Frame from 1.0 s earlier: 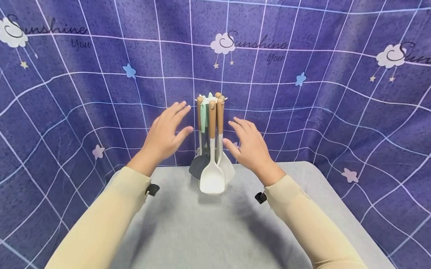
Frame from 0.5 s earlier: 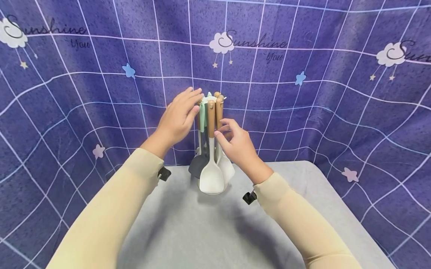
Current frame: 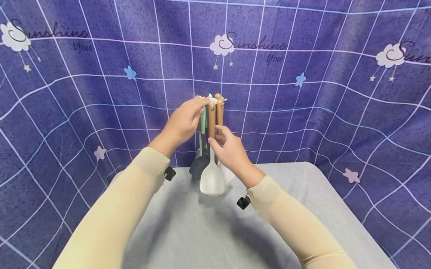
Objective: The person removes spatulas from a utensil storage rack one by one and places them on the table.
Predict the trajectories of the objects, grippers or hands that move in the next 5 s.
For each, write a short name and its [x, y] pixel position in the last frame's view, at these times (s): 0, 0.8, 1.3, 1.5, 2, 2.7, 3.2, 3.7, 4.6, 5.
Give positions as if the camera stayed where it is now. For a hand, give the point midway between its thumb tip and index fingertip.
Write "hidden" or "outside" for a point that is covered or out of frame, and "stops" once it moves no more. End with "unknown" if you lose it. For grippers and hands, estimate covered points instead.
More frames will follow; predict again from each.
white spatula with wooden handle: [212, 153] [213, 153] [212, 153] [212, 153] [212, 153] [212, 154] [217, 153] [237, 144] [289, 136] [303, 144]
right hand: [208, 132] [207, 133] [206, 134] [206, 134] [205, 134] [206, 134] [211, 134] [232, 122] [287, 112] [299, 120]

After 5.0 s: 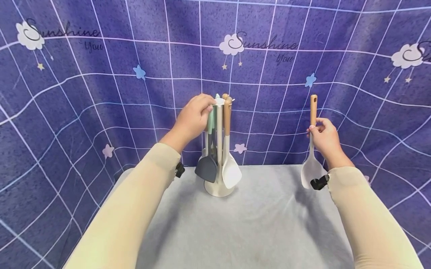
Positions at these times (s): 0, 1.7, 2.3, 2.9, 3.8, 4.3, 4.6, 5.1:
white spatula with wooden handle: [312, 146] [322, 176] [318, 177] [353, 209] stops
right hand: [308, 122] [321, 177] [320, 184] [316, 169] [259, 111] [233, 96] [225, 96] [224, 95]

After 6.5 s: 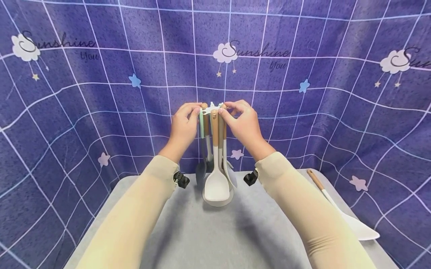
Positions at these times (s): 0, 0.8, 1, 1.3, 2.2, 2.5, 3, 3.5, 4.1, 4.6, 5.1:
white spatula with wooden handle: [216, 158] [216, 158] [216, 158] [216, 158] [212, 160] [208, 160] [208, 161] [209, 164] [209, 166] [212, 166] [212, 165]
right hand: [218, 107] [219, 108] [218, 108] [220, 109] [214, 133] [213, 137] stops

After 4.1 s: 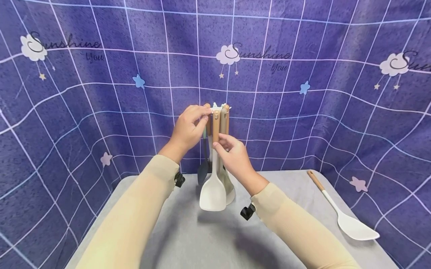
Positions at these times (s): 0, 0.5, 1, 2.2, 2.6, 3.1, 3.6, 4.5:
white spatula with wooden handle: [215, 163] [216, 163] [217, 161] [217, 162] [224, 160] [244, 152] [270, 147] [293, 162]
right hand: [211, 139] [212, 138] [212, 137] [212, 137] [220, 134] [241, 126] [266, 121] [282, 136]

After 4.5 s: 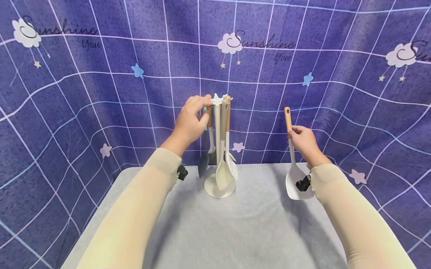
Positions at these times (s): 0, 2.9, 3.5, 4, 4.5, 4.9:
white spatula with wooden handle: [293, 155] hidden [296, 172] hidden hidden hidden

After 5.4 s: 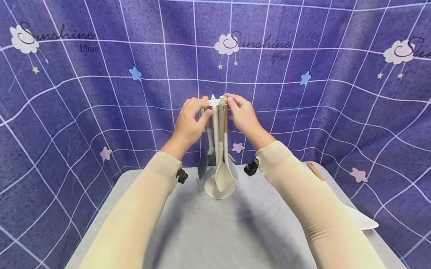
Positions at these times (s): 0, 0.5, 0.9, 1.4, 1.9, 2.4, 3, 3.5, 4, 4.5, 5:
beige spatula with taupe handle: [221, 149] [221, 149] [221, 149] [221, 149] [221, 149] [221, 149] [221, 149] [221, 149] [221, 149] [221, 149] [211, 150]
right hand: [222, 96] [219, 96] [218, 96] [218, 98] [216, 100] [217, 101] [216, 102] [219, 103] [221, 115] [215, 128] [210, 135]

